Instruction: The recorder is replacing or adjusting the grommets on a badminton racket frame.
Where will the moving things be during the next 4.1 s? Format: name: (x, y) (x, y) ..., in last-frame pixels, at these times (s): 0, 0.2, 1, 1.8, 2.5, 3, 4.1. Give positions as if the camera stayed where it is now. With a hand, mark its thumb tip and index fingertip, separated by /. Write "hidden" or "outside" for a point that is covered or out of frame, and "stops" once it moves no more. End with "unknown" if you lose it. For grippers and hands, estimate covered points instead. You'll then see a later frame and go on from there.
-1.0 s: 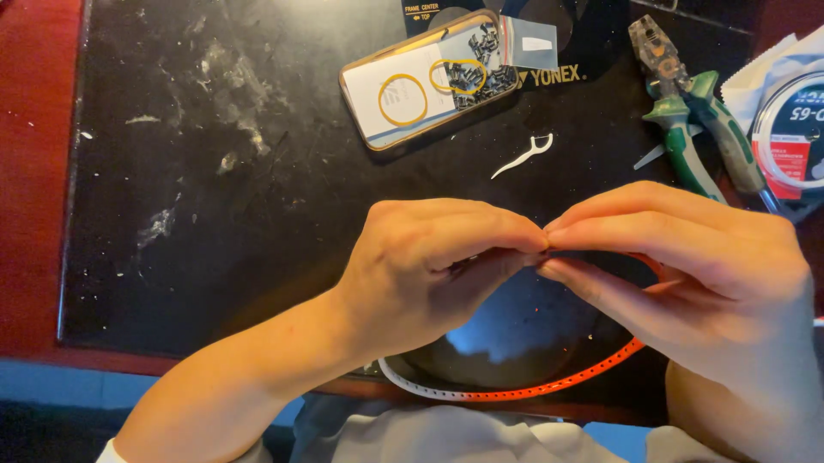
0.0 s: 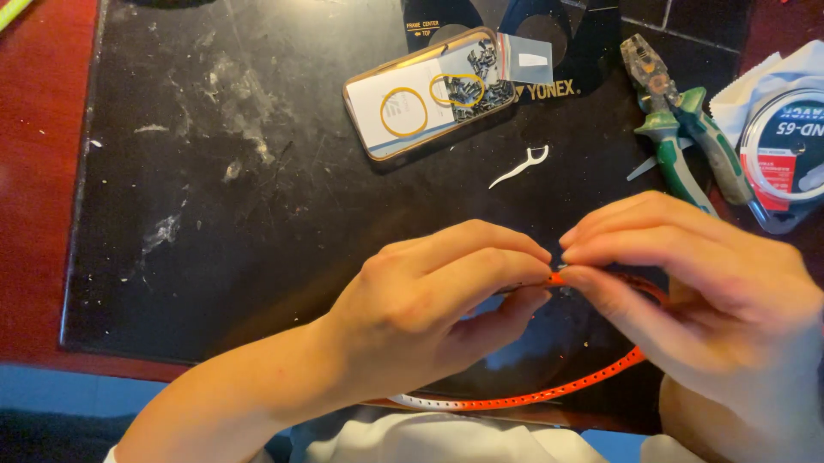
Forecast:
orange and white badminton racket frame: (547, 392) (557, 380) (560, 350) (541, 342) (543, 331) (535, 293) (537, 278)
small black grommet: (563, 266) (579, 280) hidden hidden hidden hidden (557, 274)
left hand: (537, 301)/(546, 276) (526, 319)/(546, 289) (549, 372)/(517, 333) (527, 353)/(507, 324) (530, 346)/(509, 319) (519, 309)/(496, 303) (513, 293)/(487, 291)
right hand: (577, 274)/(582, 246) (612, 285)/(593, 260) (615, 345)/(593, 308) (633, 396)/(580, 314) (591, 338)/(575, 306) (577, 325)/(559, 281) (581, 260)/(564, 265)

